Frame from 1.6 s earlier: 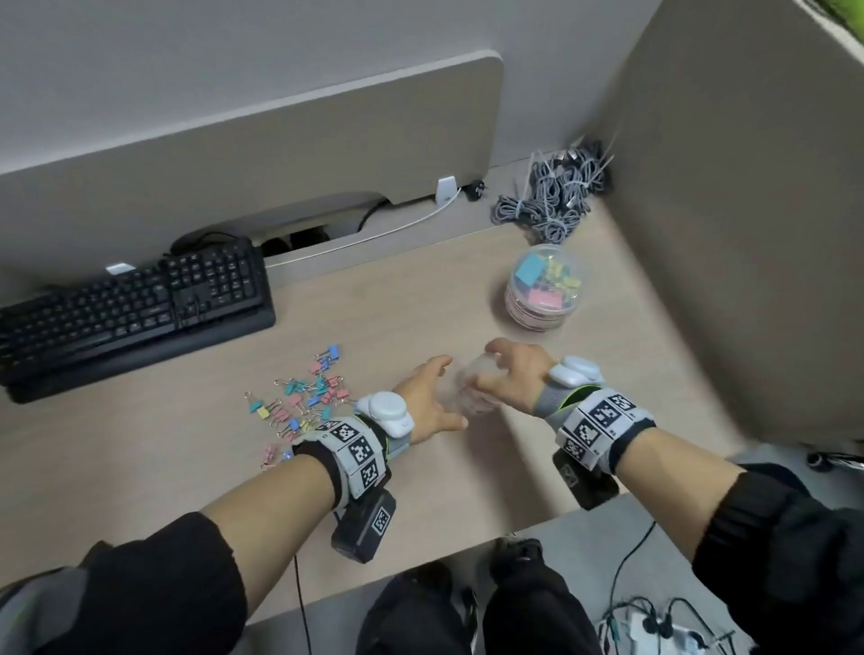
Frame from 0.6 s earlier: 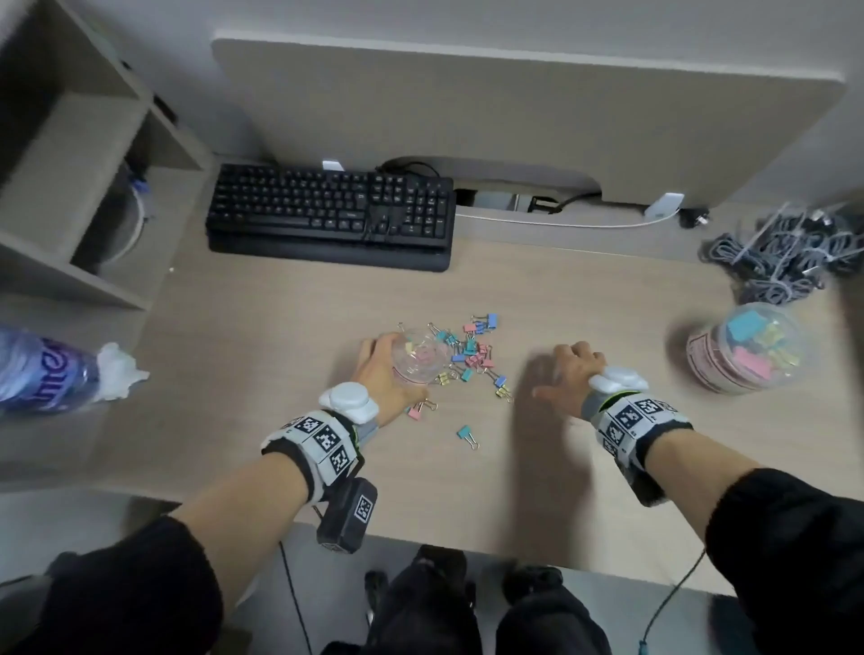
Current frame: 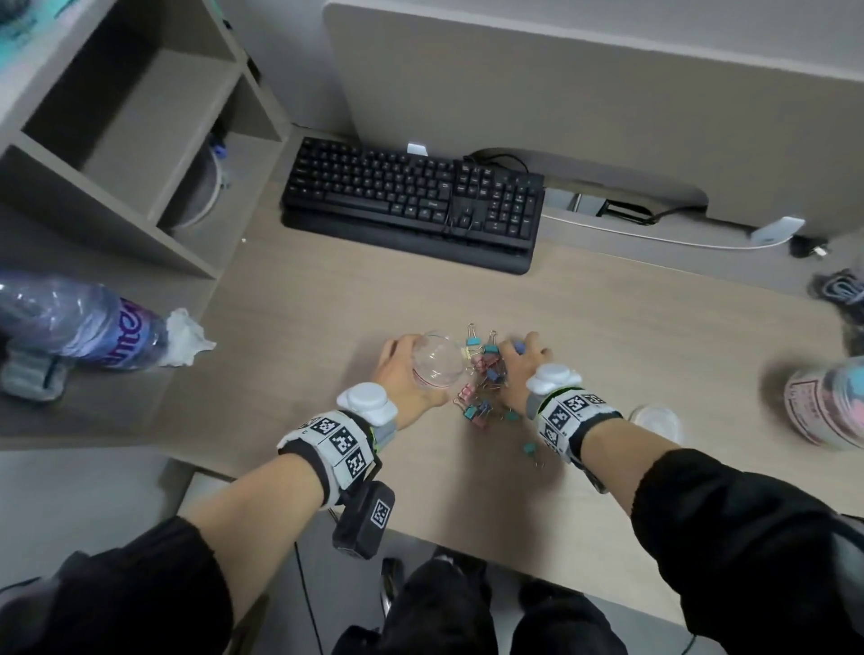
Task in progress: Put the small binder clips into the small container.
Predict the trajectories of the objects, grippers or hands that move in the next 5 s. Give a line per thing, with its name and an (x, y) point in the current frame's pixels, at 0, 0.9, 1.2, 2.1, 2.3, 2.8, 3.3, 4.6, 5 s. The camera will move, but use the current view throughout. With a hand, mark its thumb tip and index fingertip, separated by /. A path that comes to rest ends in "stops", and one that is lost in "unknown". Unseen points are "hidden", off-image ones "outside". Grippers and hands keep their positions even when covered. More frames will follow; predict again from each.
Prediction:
small clear plastic container: (437, 361) (477, 370) (463, 369) (449, 378) (449, 379) (456, 385) (459, 389) (479, 392) (450, 382)
bunch of small colorful binder clips: (486, 371) (488, 355) (511, 404) (511, 404) (508, 406) (522, 405) (514, 404) (502, 367) (479, 380)
left hand: (448, 396)/(425, 342) (491, 402)/(479, 355) (468, 403)/(453, 353) (454, 412)/(439, 360) (451, 413)/(437, 362) (462, 418)/(448, 368) (461, 420)/(461, 392) (481, 426)/(468, 371) (455, 415)/(437, 364)
right hand: (513, 388)/(510, 352) (490, 367)/(486, 342) (519, 343)/(518, 333) (519, 440)/(552, 398) (506, 442)/(533, 394) (518, 430)/(552, 401) (503, 477)/(518, 394) (495, 379)/(494, 366) (479, 360)/(489, 355)

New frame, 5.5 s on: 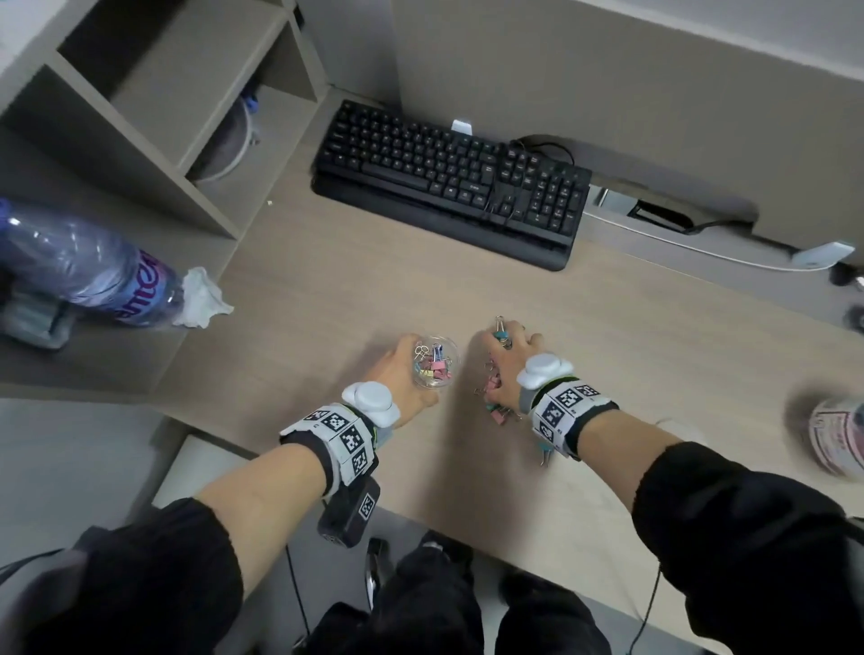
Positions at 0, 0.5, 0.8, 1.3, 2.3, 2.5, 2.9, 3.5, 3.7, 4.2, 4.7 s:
small clear plastic container: (435, 362) (444, 368) (469, 371) (482, 368) (447, 371) (457, 383) (480, 396) (492, 425) (487, 423) (507, 415) (462, 406)
bunch of small colorful binder clips: (497, 378) (515, 404) (515, 404) (515, 404) (496, 390) (493, 396) (543, 412) (526, 406) (525, 408) (520, 409) (464, 407)
left hand: (436, 394)/(422, 344) (447, 401)/(432, 350) (467, 402)/(456, 354) (488, 404)/(470, 347) (449, 404)/(435, 354) (463, 415)/(445, 367) (490, 427)/(464, 379) (505, 459)/(480, 409) (500, 458)/(475, 407) (525, 442)/(501, 395) (470, 442)/(448, 388)
right hand: (485, 393)/(488, 335) (522, 374)/(517, 357) (529, 363)/(525, 358) (533, 348)/(539, 327) (500, 417)/(499, 373) (522, 405)/(501, 378) (548, 405)/(541, 385) (548, 409)/(523, 379) (546, 399)/(524, 376) (530, 404)/(521, 394) (544, 436)/(563, 401)

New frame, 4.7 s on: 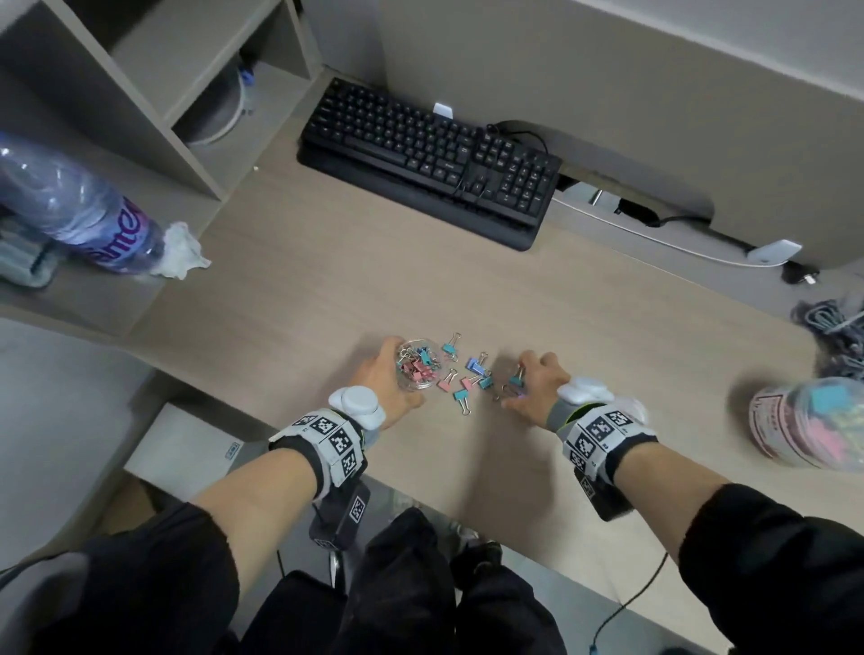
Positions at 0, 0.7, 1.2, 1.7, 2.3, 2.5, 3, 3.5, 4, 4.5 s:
small clear plastic container: (419, 365) (409, 367) (423, 368) (426, 368) (393, 381) (396, 375) (386, 372) (377, 369) (391, 372) (421, 374)
bunch of small colorful binder clips: (419, 363) (407, 365) (419, 364) (424, 366) (389, 382) (392, 375) (382, 370) (372, 366) (386, 370) (419, 370)
left hand: (423, 398)/(408, 348) (412, 400)/(398, 352) (427, 398)/(412, 351) (433, 399)/(417, 354) (401, 415)/(381, 364) (404, 407)/(384, 360) (396, 403)/(375, 357) (387, 400)/(363, 351) (397, 402)/(378, 355) (430, 397)/(411, 354)
right hand: (496, 401)/(518, 371) (474, 378)/(472, 353) (469, 357)/(459, 354) (444, 347)/(433, 346) (468, 406)/(462, 392) (471, 412)/(492, 391) (465, 373)/(486, 349) (444, 367)/(432, 343) (474, 364)/(467, 356) (416, 344)/(416, 347)

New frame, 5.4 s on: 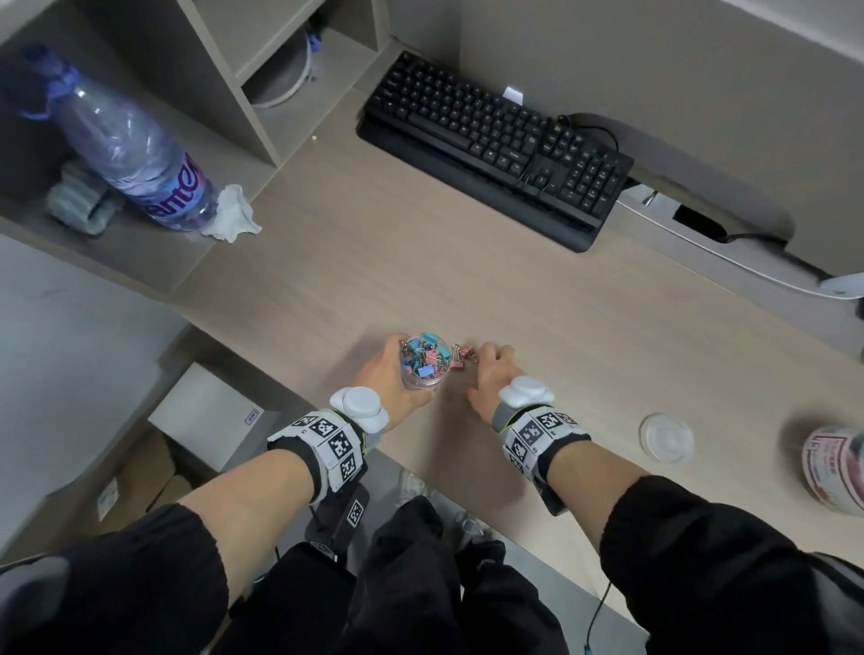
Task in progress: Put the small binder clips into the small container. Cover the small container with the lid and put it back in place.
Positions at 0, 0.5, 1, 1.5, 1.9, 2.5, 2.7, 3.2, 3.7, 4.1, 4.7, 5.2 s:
small clear plastic container: (425, 361) (427, 361) (434, 366) (435, 368) (440, 371) (419, 367) (415, 365) (434, 356) (422, 349) (381, 348) (508, 343) (639, 392)
bunch of small colorful binder clips: (425, 358) (427, 357) (435, 362) (436, 364) (442, 367) (419, 363) (415, 361) (435, 352) (422, 345) (381, 345) (509, 339) (641, 388)
left hand: (432, 394)/(413, 345) (434, 395)/(415, 343) (438, 397)/(422, 345) (439, 399)/(423, 348) (447, 404)/(428, 350) (427, 399)/(406, 347) (423, 397)/(402, 345) (442, 388)/(425, 339) (426, 377)/(408, 326) (393, 381)/(370, 331) (519, 372)/(510, 327) (653, 437)/(637, 373)
right hand: (471, 385)/(486, 359) (488, 384)/(493, 374) (501, 382)/(507, 367) (516, 383)/(511, 372) (498, 356)/(488, 354) (454, 361)/(457, 336) (470, 361)/(461, 339) (470, 337)/(469, 329) (465, 335)/(464, 324) (440, 360)/(431, 340) (526, 339)/(531, 314) (678, 389)/(688, 379)

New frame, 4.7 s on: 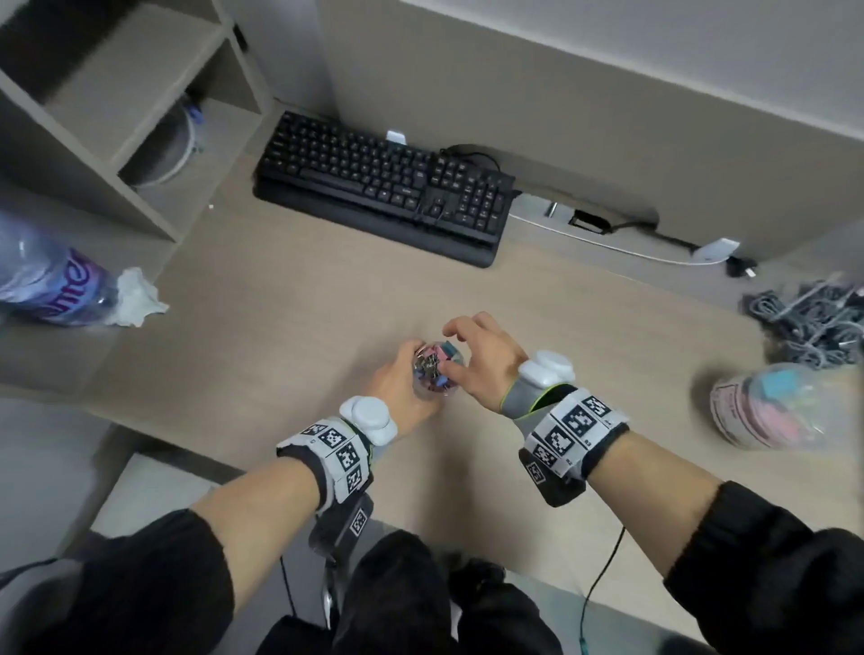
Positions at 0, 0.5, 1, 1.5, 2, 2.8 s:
small clear plastic container: (435, 369) (559, 389) (548, 399) (548, 384) (561, 378) (624, 397)
small round clear lid: (596, 422) (596, 422) (597, 423) (572, 383) (575, 373) (643, 393)
bunch of small colorful binder clips: (435, 365) (560, 385) (550, 395) (551, 382) (564, 375) (628, 395)
left hand: (449, 394)/(434, 353) (579, 428)/(555, 372) (560, 437)/(536, 379) (562, 422)/(543, 378) (578, 419)/(560, 357) (618, 438)/(624, 379)
right hand: (447, 363)/(449, 338) (589, 380)/(597, 368) (593, 442)/(591, 403) (558, 409)/(553, 343) (575, 403)/(556, 339) (608, 417)/(635, 374)

